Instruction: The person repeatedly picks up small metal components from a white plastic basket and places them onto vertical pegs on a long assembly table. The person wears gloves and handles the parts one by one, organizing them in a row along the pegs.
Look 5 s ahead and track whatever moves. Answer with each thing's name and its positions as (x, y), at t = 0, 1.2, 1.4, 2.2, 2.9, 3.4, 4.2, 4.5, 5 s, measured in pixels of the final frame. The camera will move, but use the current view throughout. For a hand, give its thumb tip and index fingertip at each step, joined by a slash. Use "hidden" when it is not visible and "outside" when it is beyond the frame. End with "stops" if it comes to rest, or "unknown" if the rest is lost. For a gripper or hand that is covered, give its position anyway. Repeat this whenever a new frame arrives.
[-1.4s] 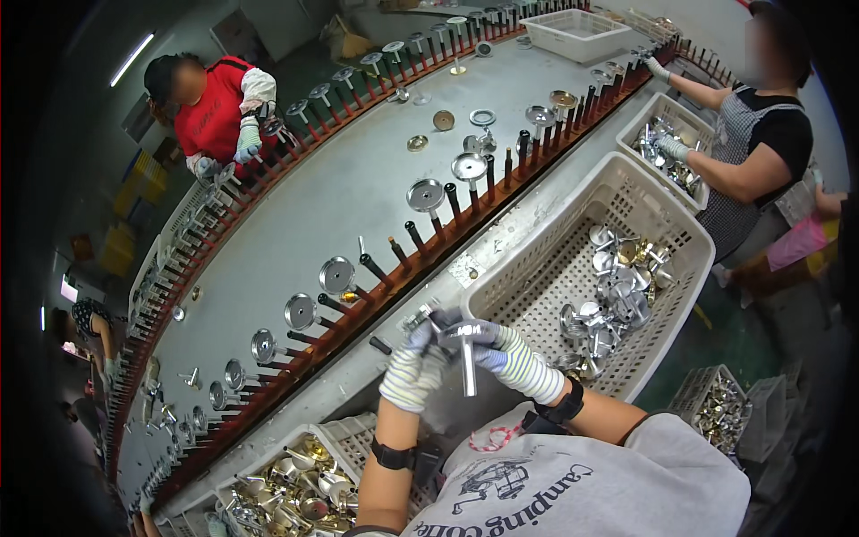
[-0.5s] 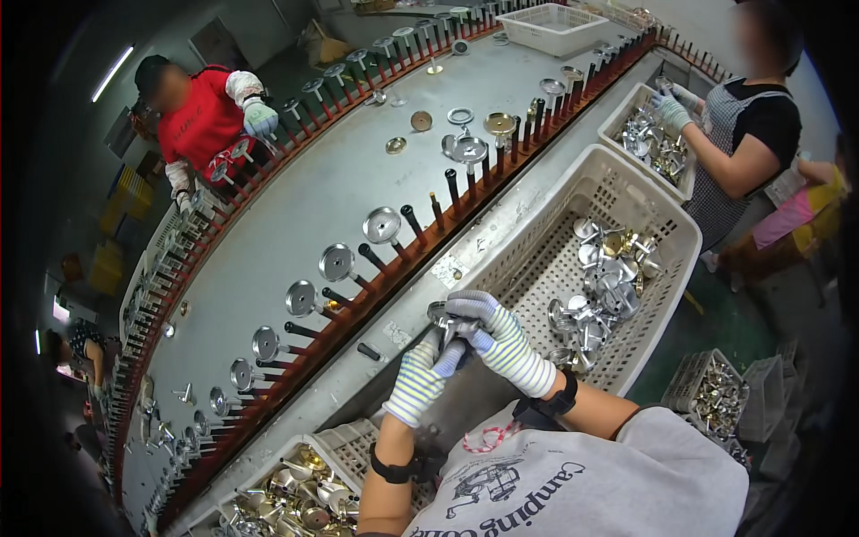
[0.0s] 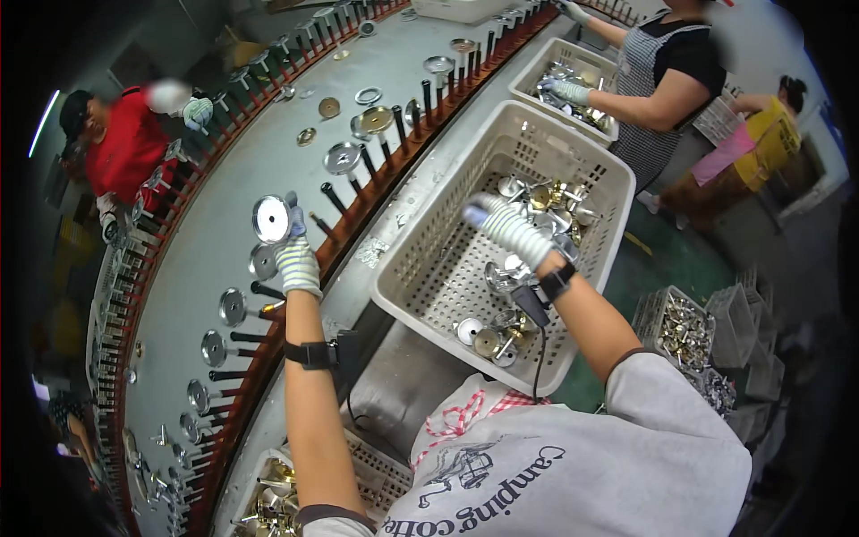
silver stemmed metal disc: (271, 219) (184, 444) (184, 444) (184, 444) (184, 444) (184, 444) hidden hidden hidden
silver stemmed metal disc: hidden (424, 370) (492, 472) (242, 319) (222, 342) stops
silver stemmed metal disc: hidden (401, 462) (496, 483) outside (146, 435) (294, 214) (241, 278) (127, 423) (127, 423)
silver stemmed metal disc: hidden hidden hidden hidden hidden hidden hidden (402, 230) (345, 301)
gold stemmed metal disc: hidden hidden hidden hidden hidden hidden hidden (451, 245) (411, 320)
silver stemmed metal disc: hidden hidden hidden hidden hidden hidden hidden (458, 281) (406, 362)
left hand: (302, 212)/(296, 206) (418, 346)/(399, 319) (527, 382)/(518, 353) (271, 304)/(264, 298) (398, 328)/(374, 291) (310, 213)/(301, 222) (269, 278)/(271, 293) (298, 326)/(274, 316) (332, 336)/(368, 292)
right hand: (473, 214)/(473, 207) (474, 295)/(455, 280) (531, 343)/(521, 322) (409, 336)/(386, 335) (407, 309)/(382, 301) (434, 217)/(433, 208) (493, 346)/(479, 339) (446, 247)/(444, 248) (419, 309)/(380, 306)

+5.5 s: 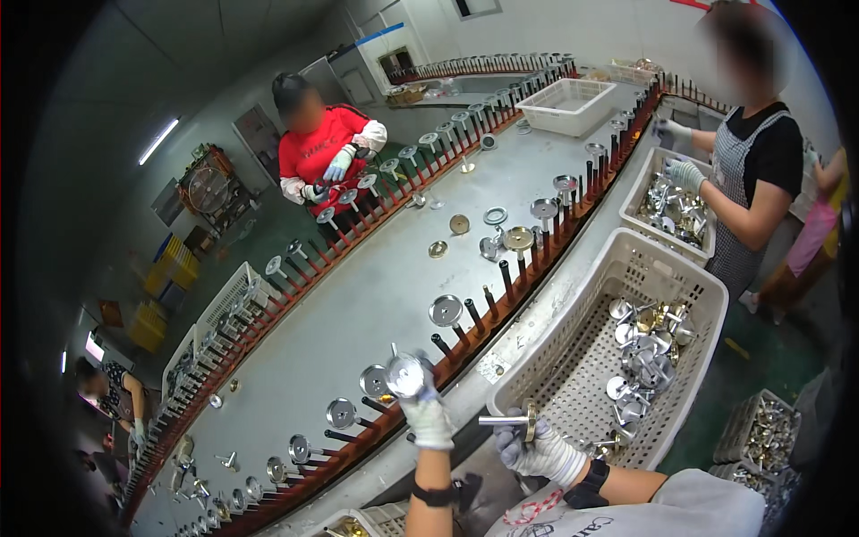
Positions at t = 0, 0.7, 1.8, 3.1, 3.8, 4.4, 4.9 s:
silver stemmed metal disc: (405, 376) (369, 387) (273, 489) (273, 489) (273, 489) hidden hidden
gold stemmed metal disc: (528, 423) (540, 403) (400, 384) (301, 480) stops
silver stemmed metal disc: (520, 464) (531, 474) (531, 474) (516, 493) (391, 360) (332, 444) (332, 444)
gold stemmed metal disc: hidden hidden hidden hidden (554, 420) (509, 431) (406, 385)
silver stemmed metal disc: hidden hidden hidden hidden (541, 405) (497, 416) (509, 416)
left hand: (429, 374)/(422, 363) (378, 386)/(378, 382) (381, 376)/(381, 374) (516, 504)/(511, 500) (410, 358)/(402, 360) (484, 419)/(480, 398) (418, 390)/(414, 381)
right hand: (535, 415)/(514, 412) (521, 413)/(503, 422) (560, 401)/(555, 388) (595, 472)/(578, 472) (572, 406)/(562, 403) (522, 408)/(511, 405) (552, 393)/(534, 387)

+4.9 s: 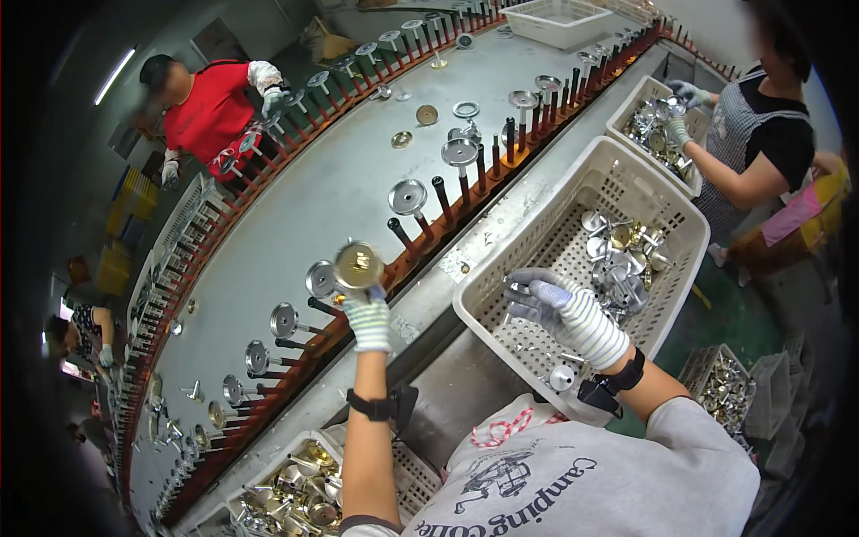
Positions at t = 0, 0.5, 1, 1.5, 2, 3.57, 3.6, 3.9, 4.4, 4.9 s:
gold stemmed metal disc: (357, 266) (333, 284) (333, 284) (333, 284) (333, 284) hidden hidden hidden hidden hidden
silver stemmed metal disc: (518, 287) (495, 270) (460, 177) (387, 192) (350, 230) (281, 332) (281, 332) (281, 332) (281, 332) hidden
silver stemmed metal disc: hidden hidden hidden hidden hidden (400, 229) (371, 233) (329, 256) (271, 357) (271, 357)
gold stemmed metal disc: hidden hidden hidden hidden hidden (527, 247) (527, 247) (535, 243) (557, 218) (430, 175)
silver stemmed metal disc: hidden hidden hidden hidden hidden (558, 280) (556, 281) (562, 279) (577, 251) (576, 252)
silver stemmed metal disc: hidden hidden hidden hidden hidden (529, 312) (528, 312) (534, 312) (530, 295) (530, 290)
left hand: (373, 282)/(369, 271) (432, 312)/(406, 284) (460, 203)/(456, 185) (398, 197)/(394, 195) (365, 235)/(364, 234) (416, 262)/(407, 248) (390, 258)/(381, 249) (344, 263)/(339, 262) (489, 297)/(472, 260) (408, 207)/(402, 207)
right hand: (537, 286)/(513, 279) (521, 290)/(492, 284) (615, 141)/(597, 136) (608, 261)/(607, 228) (589, 263)/(606, 242) (551, 294)/(515, 287) (547, 293)/(515, 285) (542, 284)/(519, 281) (580, 275)/(516, 273) (552, 270)/(525, 264)

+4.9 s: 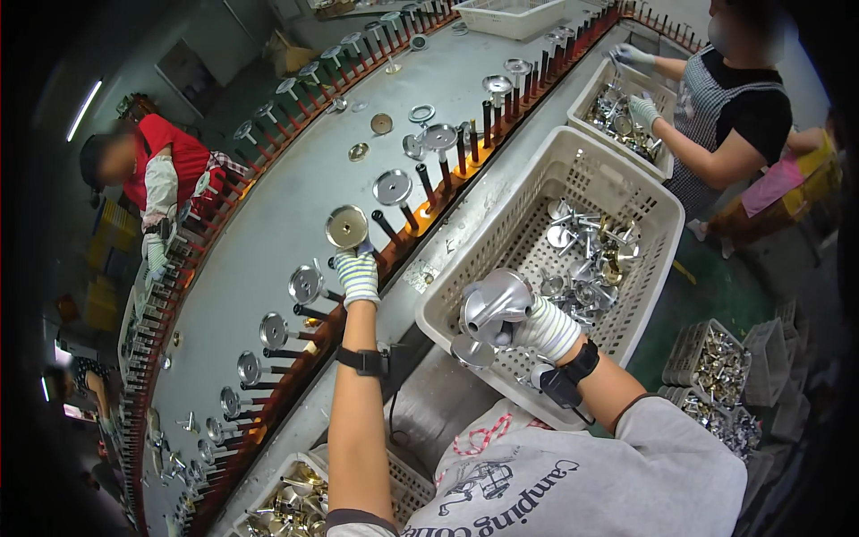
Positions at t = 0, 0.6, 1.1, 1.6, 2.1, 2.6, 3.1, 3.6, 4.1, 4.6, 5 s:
gold stemmed metal disc: (346, 227) (304, 274) (208, 454) (208, 454) (208, 454) (208, 454) (208, 454) (208, 454) (208, 454) hidden hidden
silver stemmed metal disc: (501, 297) (501, 284) (501, 285) (475, 272) (318, 267) (275, 298) (229, 422) stops
silver stemmed metal disc: (482, 315) (501, 310) (516, 303) (510, 299) (486, 313) (486, 326) (444, 380) (371, 306) (305, 288) (152, 474) (152, 474)
silver stemmed metal disc: (472, 350) (493, 349) (515, 333) (509, 324) (488, 348) (483, 355) (468, 324) (499, 300) (446, 375) (408, 372) (346, 363)
left hand: (358, 237)/(354, 237) (315, 277)/(317, 278) (345, 318)/(333, 310) (455, 296)/(443, 272) (337, 257)/(334, 253) (301, 296)/(302, 296) (450, 345)/(446, 326) (410, 298)/(413, 290) (329, 282)/(328, 289) (399, 367)/(433, 355) (374, 341)/(380, 329)
right hand: (501, 294)/(476, 287) (507, 286)/(478, 283) (509, 280)/(480, 277) (500, 276)/(481, 273) (494, 279)/(477, 280) (488, 281)/(470, 285) (461, 334)/(464, 322) (474, 315)/(474, 294) (480, 307)/(471, 307) (453, 446)/(458, 434) (470, 325)/(469, 315)

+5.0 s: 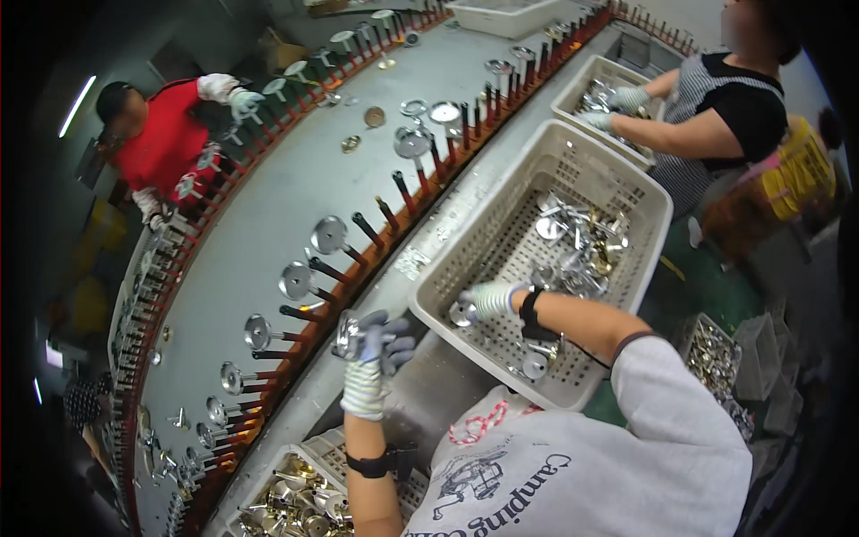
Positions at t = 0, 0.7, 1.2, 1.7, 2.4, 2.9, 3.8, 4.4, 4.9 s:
silver stemmed metal disc: (350, 336) (311, 263) (150, 452) (150, 452) (150, 452) (150, 452) (150, 452) hidden hidden
silver stemmed metal disc: (463, 313) (454, 322) (376, 345) (357, 379) (320, 262) (282, 287) (191, 417) stops
silver stemmed metal disc: hidden hidden hidden hidden hidden (388, 305) (392, 361) (308, 268) (248, 348)
silver stemmed metal disc: hidden hidden hidden hidden (502, 316) (336, 301) (429, 332) (486, 303) (450, 291)
silver stemmed metal disc: hidden hidden hidden hidden hidden (402, 247) (376, 353) (500, 275) (501, 267)
silver stemmed metal disc: hidden hidden hidden hidden hidden (462, 173) (445, 263) (485, 257) (458, 263)
left hand: (376, 322)/(382, 312) (355, 263)/(348, 265) (407, 339)/(413, 318) (396, 361)/(403, 344) (353, 260)/(348, 258) (318, 279)/(319, 279) (394, 339)/(388, 316) (345, 276)/(333, 274) (461, 327)/(454, 313)
right hand: (470, 314)/(469, 305) (484, 298)/(473, 298) (439, 354)/(432, 347) (550, 329)/(551, 312) (526, 301)/(528, 289) (482, 195)/(460, 192) (465, 279)/(437, 285) (491, 289)/(470, 283) (468, 290)/(449, 288)

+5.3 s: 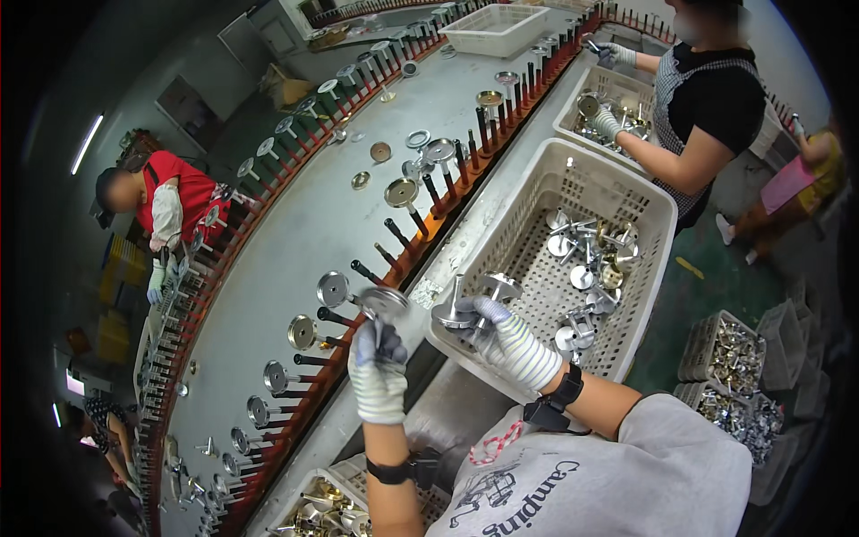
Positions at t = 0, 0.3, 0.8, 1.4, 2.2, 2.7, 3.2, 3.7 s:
silver stemmed metal disc: (383, 303) (341, 267) (259, 442) (259, 442) (259, 442) (259, 442) (259, 442) hidden
silver stemmed metal disc: (454, 314) (467, 314) (480, 294) (376, 208) (351, 261) (335, 321) stops
silver stemmed metal disc: (499, 286) (502, 290) (490, 289) (514, 266) (490, 280) (457, 295) (394, 352) (371, 414)
left hand: (371, 330)/(378, 323) (358, 270)/(352, 266) (413, 323)/(401, 298) (388, 225)/(385, 226) (359, 268)/(357, 270) (368, 320)/(349, 313) (408, 349)/(413, 332) (381, 407)/(384, 394)
right hand: (482, 302)/(465, 309) (483, 307)/(468, 314) (475, 310)/(458, 315) (502, 274)/(475, 286) (475, 298)/(456, 316) (455, 331)/(458, 336) (511, 274)/(511, 260) (555, 237)/(564, 212)

